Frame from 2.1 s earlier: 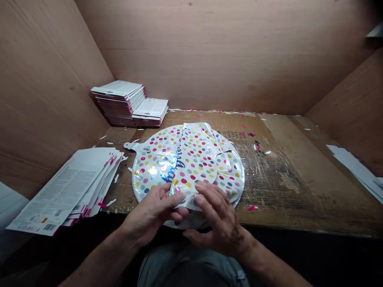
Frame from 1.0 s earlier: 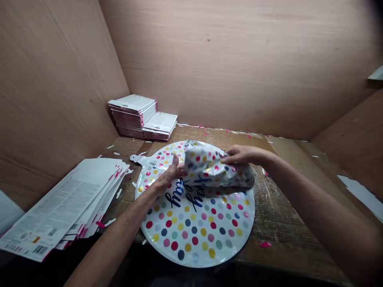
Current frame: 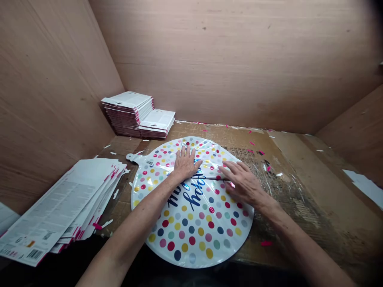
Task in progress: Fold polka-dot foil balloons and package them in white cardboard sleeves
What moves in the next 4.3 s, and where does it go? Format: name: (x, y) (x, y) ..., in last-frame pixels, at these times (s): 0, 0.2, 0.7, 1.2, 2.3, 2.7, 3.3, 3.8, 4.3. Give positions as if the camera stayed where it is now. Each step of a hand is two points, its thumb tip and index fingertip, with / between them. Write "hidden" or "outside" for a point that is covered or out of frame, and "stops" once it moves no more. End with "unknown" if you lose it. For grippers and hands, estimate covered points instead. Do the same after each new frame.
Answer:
polka-dot foil birthday balloon: (211, 162) (208, 161) (211, 174) (183, 205) (180, 194) (184, 180) (181, 197) (193, 211) (218, 244)
white cardboard sleeve: (54, 209) (54, 209) (54, 209) (54, 209) (54, 209) (54, 209) (54, 209) (50, 212) (176, 193)
left hand: (201, 161)/(194, 150) (193, 150)/(189, 146) (200, 199)/(207, 181) (158, 211)/(171, 206) (161, 196)/(176, 191) (171, 179)/(167, 176) (172, 178)/(170, 174) (88, 199)/(82, 207) (152, 201)/(165, 198)
right hand: (226, 178)/(221, 166) (228, 170)/(221, 167) (215, 202)/(216, 187) (203, 207)/(193, 200) (191, 213)/(181, 209) (196, 175)/(202, 183) (178, 185)/(181, 180) (187, 197)/(194, 200) (213, 221)/(215, 227)

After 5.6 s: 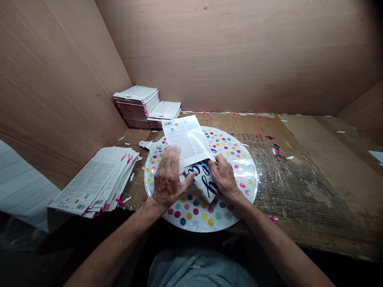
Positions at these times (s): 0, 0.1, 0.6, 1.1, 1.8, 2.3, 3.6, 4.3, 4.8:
white cardboard sleeve: (187, 142) (183, 141) (175, 151) (192, 162) (216, 192) (217, 192) (223, 196) (217, 190) (231, 195)
left hand: (191, 170)/(182, 156) (190, 168)/(169, 151) (159, 161)/(192, 154) (177, 161)/(203, 163) (221, 192)/(223, 182) (224, 194)/(225, 183) (229, 200)/(231, 190) (216, 231)/(215, 221) (218, 206)/(205, 196)
right hand: (209, 158)/(208, 162) (207, 159)/(206, 159) (209, 200)/(198, 186) (186, 190)/(182, 178) (227, 211)/(222, 207) (221, 218)/(229, 220) (240, 230)/(243, 231) (235, 227)/(231, 222) (243, 231)/(234, 218)

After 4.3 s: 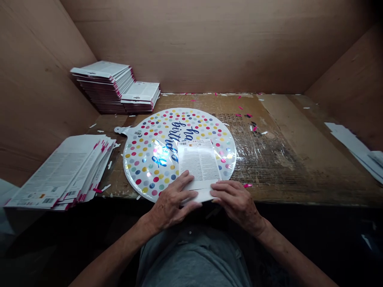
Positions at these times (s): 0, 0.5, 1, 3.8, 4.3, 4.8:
white cardboard sleeve: (199, 169) (212, 173) (176, 142) (150, 95) stops
left hand: (197, 204)/(197, 196) (199, 183)/(188, 175) unknown
right hand: (215, 198)/(212, 195) (221, 200)/(214, 190) (177, 159)/(180, 160) unknown

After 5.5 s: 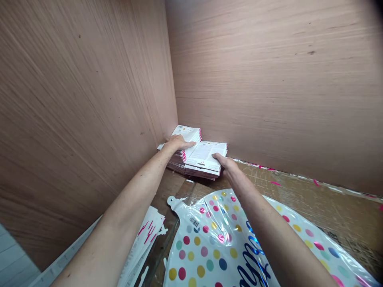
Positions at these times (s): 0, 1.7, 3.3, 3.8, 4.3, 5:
polka-dot foil birthday balloon: (239, 251) (239, 251) (239, 251) (279, 278) outside outside
left hand: (197, 144)/(180, 140) (194, 141)/(183, 135) (240, 276)/(225, 234) unknown
right hand: (211, 156)/(211, 155) (177, 174)/(180, 169) (269, 242)/(259, 236) (174, 222)/(180, 220) (191, 212)/(194, 212) (194, 217)/(198, 227)

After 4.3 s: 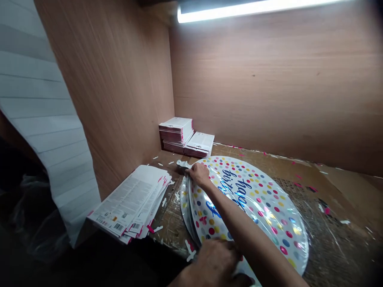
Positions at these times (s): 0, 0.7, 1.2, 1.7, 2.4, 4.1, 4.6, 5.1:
polka-dot foil birthday balloon: (239, 203) (239, 206) (231, 205) (233, 208) (236, 207) (253, 183) (250, 189) (249, 186)
left hand: (250, 276)/(249, 251) (191, 170)/(188, 173) (199, 175)/(197, 176) (219, 209)/(211, 209) (240, 270)/(229, 261) (235, 182)/(229, 191) (232, 180)/(227, 170) (247, 180)/(236, 170)
right hand: (189, 171)/(191, 172) (192, 171)/(194, 177) (253, 185)/(254, 186) (244, 179)/(243, 183) (276, 204)/(283, 217) (275, 173)/(275, 180) (291, 197)/(290, 203) (272, 199)/(262, 192)

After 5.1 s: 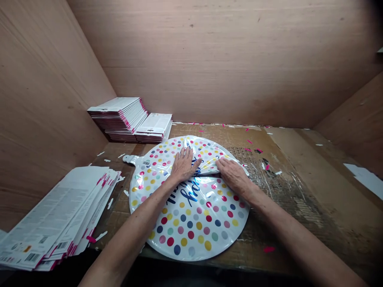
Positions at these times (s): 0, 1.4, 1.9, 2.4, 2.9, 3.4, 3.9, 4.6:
polka-dot foil birthday balloon: (211, 161) (174, 181) (184, 181) (189, 202) (189, 178) (186, 199) (196, 213) (220, 221)
white cardboard sleeve: (49, 215) (49, 215) (49, 215) (49, 215) (49, 215) (49, 215) (45, 226) (163, 199)
left hand: (200, 159)/(193, 150) (159, 196)/(156, 188) (170, 184)/(172, 174) (169, 203)/(185, 197) (178, 186)/(173, 177) (175, 184)/(173, 178) (101, 206)/(94, 202) (136, 208)/(145, 204)
right hand: (222, 172)/(215, 166) (190, 178)/(198, 187) (177, 192)/(176, 190) (209, 214)/(197, 210) (200, 173)/(209, 179) (184, 192)/(183, 183) (190, 198)/(202, 202) (213, 206)/(218, 208)

